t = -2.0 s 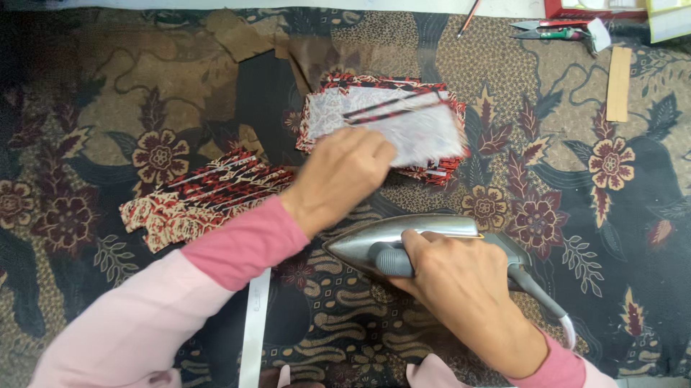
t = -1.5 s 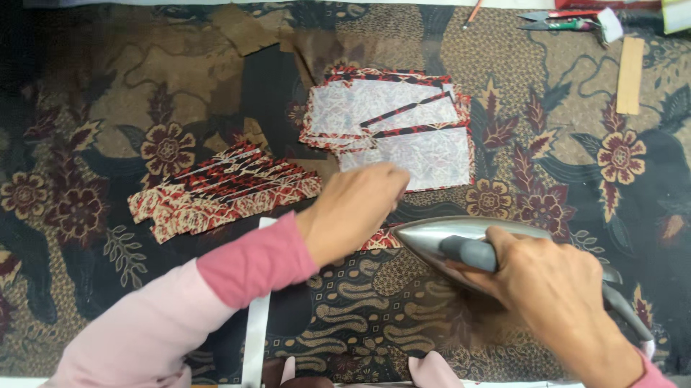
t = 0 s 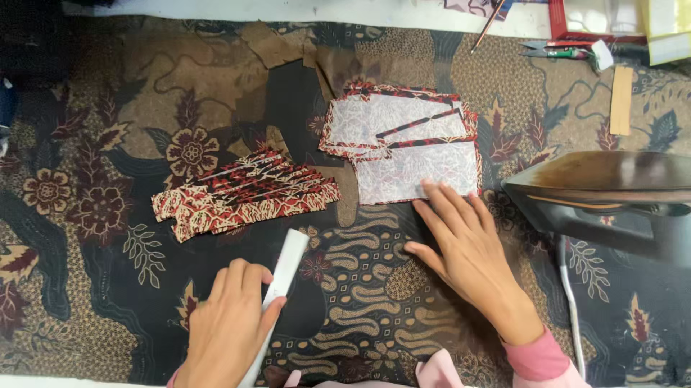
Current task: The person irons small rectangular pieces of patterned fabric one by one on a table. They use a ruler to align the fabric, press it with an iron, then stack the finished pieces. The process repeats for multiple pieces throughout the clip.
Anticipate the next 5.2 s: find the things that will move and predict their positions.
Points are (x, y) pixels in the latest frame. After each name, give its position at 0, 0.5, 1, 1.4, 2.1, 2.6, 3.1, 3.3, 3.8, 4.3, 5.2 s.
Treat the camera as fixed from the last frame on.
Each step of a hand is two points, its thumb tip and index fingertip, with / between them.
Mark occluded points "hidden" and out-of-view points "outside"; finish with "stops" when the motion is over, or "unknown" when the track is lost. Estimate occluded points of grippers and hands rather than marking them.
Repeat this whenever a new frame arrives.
white strip ruler: (272, 305) (337, 287) (384, 260) (387, 260) (403, 260) (397, 251) (398, 252) (398, 250) (391, 248) (383, 246) (216, 289)
red patterned fabric piece: (417, 172) (414, 253) (414, 253) (414, 253) (411, 245) (412, 248) (412, 246) stops
left hand: (282, 301)/(270, 273) (355, 288)/(357, 272) (346, 265)/(347, 253) (351, 262)/(349, 253) (376, 284)/(378, 269) (362, 272)/(371, 257) (370, 283)/(377, 260) (373, 276)/(378, 256) (358, 259)/(370, 243) (365, 255)/(370, 248) (389, 299)/(400, 253)
right hand: (409, 246)/(420, 200) (430, 321)/(442, 290) (468, 257)/(501, 231) (470, 260)/(499, 242) (434, 292)/(451, 259) (449, 263)/(457, 247) (431, 291)/(445, 251) (448, 271)/(442, 249) (458, 249)/(446, 232) (378, 321)/(394, 237) (379, 314)/(393, 232)

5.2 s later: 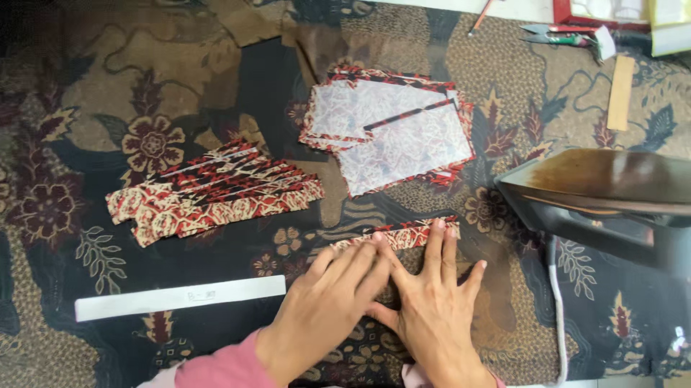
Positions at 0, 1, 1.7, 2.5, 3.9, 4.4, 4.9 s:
grey and silver clothes iron: (605, 203) (497, 253) (404, 254) (462, 255) (627, 196) stops
red patterned fabric piece: (396, 236) (387, 236) (375, 242) (360, 250) (360, 250) (380, 249) (251, 217)
red patterned fabric piece: (406, 149) (406, 149) (398, 153) (409, 194) (409, 194) (409, 194) (419, 187)
left hand: (374, 297)/(385, 249) (366, 276)/(380, 239) (389, 197)/(393, 179) (348, 211)/(341, 204) (341, 227)/(339, 210) (363, 247)/(367, 236) (244, 300)/(242, 265)
right hand: (364, 308)/(377, 224) (467, 265)/(503, 248) (381, 287)/(397, 258) (425, 269)/(454, 247) (552, 256)/(559, 250) (455, 234)/(419, 204) (444, 235)/(417, 203)

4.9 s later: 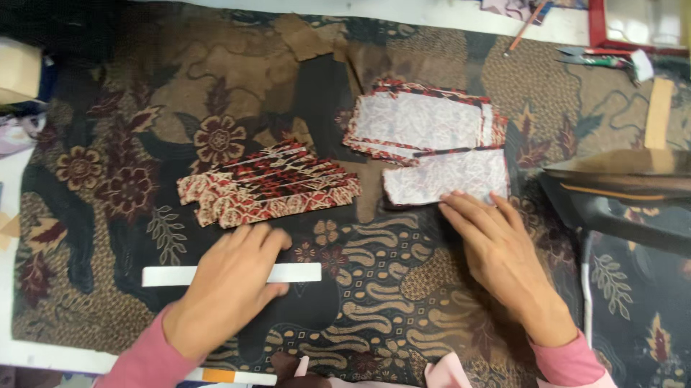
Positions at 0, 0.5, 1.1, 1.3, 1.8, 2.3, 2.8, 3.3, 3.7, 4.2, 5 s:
white strip ruler: (231, 274) (354, 290) (419, 263) (420, 265) (430, 256) (433, 254) (435, 248) (424, 243) (415, 239) (401, 233) (270, 249)
red patterned fabric piece: (447, 178) (442, 265) (442, 265) (442, 265) (440, 258) (442, 256) (443, 258) (440, 254) stops
left hand: (280, 280)/(282, 246) (387, 303)/(383, 286) (370, 265)/(369, 256) (371, 264)/(371, 256) (394, 302)/(406, 276) (386, 280)/(397, 267) (396, 284)/(406, 263) (387, 274)/(406, 249) (389, 262)/(398, 248) (363, 262)/(385, 247) (412, 300)/(425, 257)
right hand: (471, 240)/(446, 207) (443, 324)/(452, 288) (494, 280)/(529, 262) (492, 283)/(522, 269) (457, 316)/(472, 274) (475, 283)/(478, 270) (479, 291)/(472, 268) (494, 279)/(478, 250) (491, 281)/(477, 251) (387, 325)/(413, 242) (399, 323)/(422, 240)

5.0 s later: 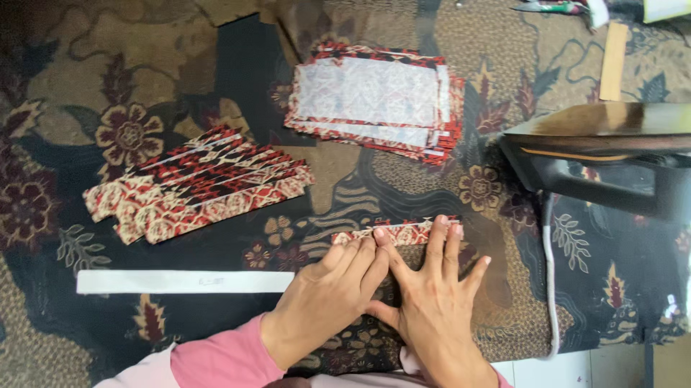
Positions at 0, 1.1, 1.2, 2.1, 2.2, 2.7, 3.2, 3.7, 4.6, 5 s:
grey and silver clothes iron: (607, 158) (470, 247) (448, 247) (415, 249) (416, 251) (418, 255) (475, 254) (529, 255) (598, 176) (598, 176)
white strip ruler: (186, 282) (186, 282) (186, 282) (186, 282) (186, 282) (186, 282) (186, 282) (186, 282) (179, 336) (257, 329)
red patterned fabric piece: (397, 234) (350, 244) (350, 244) (350, 244) (350, 244) (350, 244) (350, 244) (409, 239) (233, 222) (233, 222)
red patterned fabric piece: (367, 93) (367, 93) (367, 93) (370, 109) (371, 112) (372, 118) (407, 142) (402, 145) (398, 149) (394, 251)
left hand: (377, 288)/(385, 243) (344, 256)/(358, 241) (326, 217)/(344, 206) (349, 138)/(340, 133) (347, 153)/(343, 141) (370, 142)/(367, 134) (400, 194)/(396, 188) (388, 235)/(399, 220) (238, 306)/(241, 264) (297, 278)/(291, 265)
right hand: (367, 308)/(382, 220) (432, 270)/(468, 252) (413, 274)/(443, 253) (386, 281)/(403, 251) (385, 282)/(403, 251) (386, 282)/(402, 251) (435, 269)/(464, 249) (517, 258)/(538, 239) (420, 214)/(412, 177) (429, 307)/(408, 276)

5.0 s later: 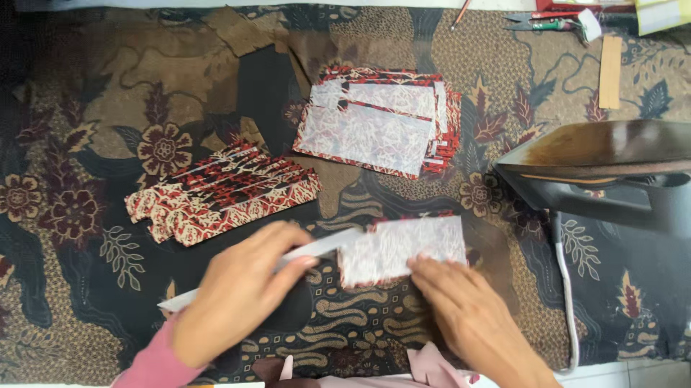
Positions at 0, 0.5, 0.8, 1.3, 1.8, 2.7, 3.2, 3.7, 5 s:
white strip ruler: (265, 268) (391, 262) (379, 258) (381, 254) (388, 251) (383, 239) (381, 232) hidden (191, 279)
left hand: (308, 262)/(303, 252) (345, 271)/(344, 259) (336, 265)/(333, 258) (350, 285)/(363, 265) (360, 289)/(366, 269) (361, 286)/(368, 259) (360, 274)/(367, 253) (348, 260)/(362, 236) (378, 286)/(387, 243)
right hand: (436, 304)/(415, 273) (470, 259)/(491, 239) (458, 254)/(492, 229) (454, 270)/(441, 253) (432, 285)/(437, 253) (439, 270)/(434, 247) (454, 266)/(432, 241) (452, 248)/(440, 230) (374, 308)/(388, 221)

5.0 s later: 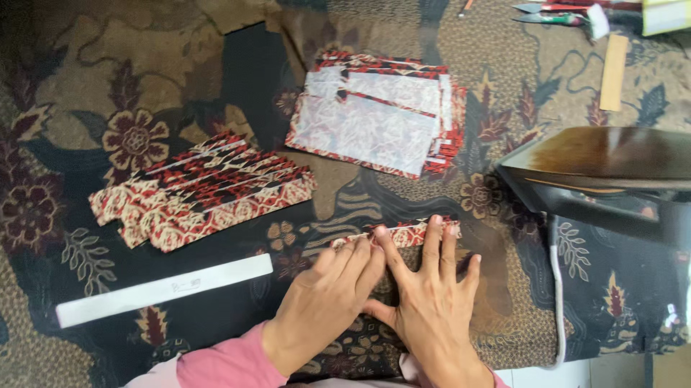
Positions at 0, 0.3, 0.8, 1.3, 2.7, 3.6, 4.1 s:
grey and silver clothes iron: (605, 181) (605, 181) (556, 206) (430, 249) (510, 257) (595, 184) (595, 184)
white strip ruler: (165, 290) (165, 290) (165, 290) (165, 290) (165, 290) (165, 290) (205, 311)
red patterned fabric piece: (396, 236) (390, 240) (391, 241) hidden (389, 244) (250, 208) (245, 219)
red patterned fabric piece: (363, 134) (363, 134) (363, 134) (363, 134) (363, 134) (363, 134) (400, 156)
left hand: (372, 289)/(382, 245) (388, 282)/(389, 234) (384, 282)/(388, 236) (337, 203)/(350, 183) (381, 237)/(379, 223) (235, 198)/(240, 178) (241, 289)/(232, 277)
right hand: (365, 307)/(382, 219) (422, 285)/(480, 229) (547, 235)/(587, 231) (401, 280)/(419, 256) (470, 267)/(501, 255) (575, 217)/(568, 214) (435, 210)/(414, 170)

